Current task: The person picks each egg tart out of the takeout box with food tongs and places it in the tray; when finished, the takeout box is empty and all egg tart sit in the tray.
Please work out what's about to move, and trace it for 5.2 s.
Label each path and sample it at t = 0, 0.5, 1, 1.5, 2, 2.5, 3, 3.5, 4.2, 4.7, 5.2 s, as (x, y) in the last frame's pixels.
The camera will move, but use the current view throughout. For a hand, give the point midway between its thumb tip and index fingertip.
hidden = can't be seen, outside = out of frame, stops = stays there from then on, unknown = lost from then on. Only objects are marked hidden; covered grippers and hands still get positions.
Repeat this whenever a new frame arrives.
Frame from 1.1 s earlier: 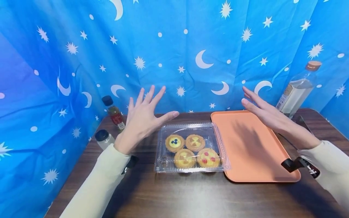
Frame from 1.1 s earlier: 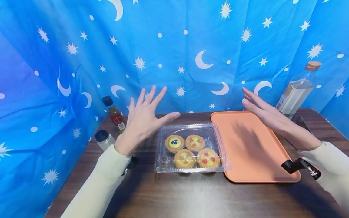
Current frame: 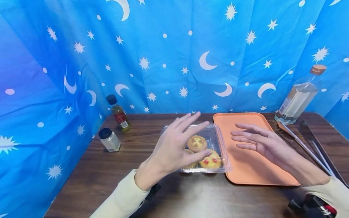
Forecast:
left hand: (211, 138) (220, 165) (218, 173) (217, 171) (216, 170) (220, 166) (219, 165) (220, 163) (201, 159) (176, 157) (166, 158)
right hand: (243, 129) (236, 142) (232, 151) (233, 162) (233, 168) (233, 167) (233, 167) (230, 164) (227, 155) stops

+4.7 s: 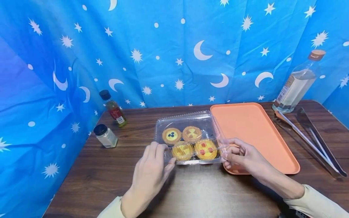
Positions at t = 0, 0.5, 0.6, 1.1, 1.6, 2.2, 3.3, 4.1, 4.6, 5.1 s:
clear plastic takeout box: (189, 140) (189, 140) (189, 140) (189, 141) (189, 141) (189, 143) (187, 146) (188, 152) stops
left hand: (172, 152) (163, 153) (162, 153) (159, 155) (158, 153) (150, 132) (153, 92) (159, 108) (160, 113) (161, 114)
right hand: (223, 148) (224, 148) (224, 148) (223, 149) (225, 147) (223, 151) (224, 160) (226, 166) stops

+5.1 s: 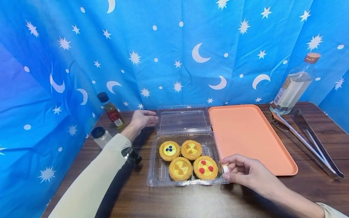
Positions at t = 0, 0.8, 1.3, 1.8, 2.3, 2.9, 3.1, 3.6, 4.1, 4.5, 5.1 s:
left hand: (159, 116) (154, 122) (156, 134) (159, 137) stops
right hand: (225, 168) (224, 168) (224, 167) (224, 167) (228, 161) (264, 131) (276, 126) (303, 122) (307, 128) (308, 133) (312, 132)

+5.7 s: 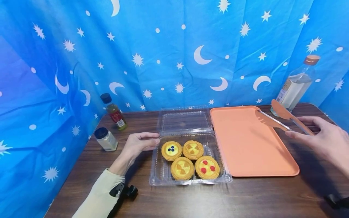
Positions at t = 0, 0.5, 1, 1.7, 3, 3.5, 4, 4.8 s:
metal food tongs: (293, 126) (260, 123) (228, 131) (201, 146) (191, 151) (189, 152) (189, 152) (190, 149)
right hand: (296, 125) (264, 124) (232, 132) (200, 146) (193, 152) (192, 155) (192, 155) (195, 152)

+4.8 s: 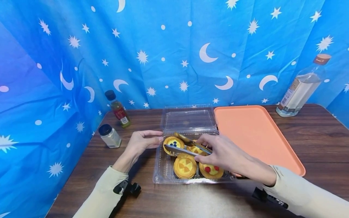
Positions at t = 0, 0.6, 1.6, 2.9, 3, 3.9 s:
metal food tongs: (196, 149) (204, 135) (234, 113) (244, 115) (244, 116) (245, 113)
egg tart with blueberries: (174, 146) (180, 129) (213, 106) (227, 110) stops
right hand: (199, 152) (208, 139) (237, 116) (246, 117) (246, 118) (247, 114)

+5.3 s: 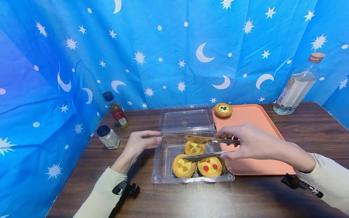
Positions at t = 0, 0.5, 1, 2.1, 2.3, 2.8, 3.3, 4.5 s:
metal food tongs: (218, 148) (213, 156) (210, 159) (203, 159) (204, 158) (205, 152) (212, 142) (243, 121)
egg tart with yellow fruit pieces: (184, 166) (184, 166) (184, 166) (179, 165) (179, 164) (180, 156) (185, 145) (215, 119)
right hand: (220, 148) (215, 156) (211, 158) (204, 160) (204, 159) (208, 152) (216, 144) (247, 123)

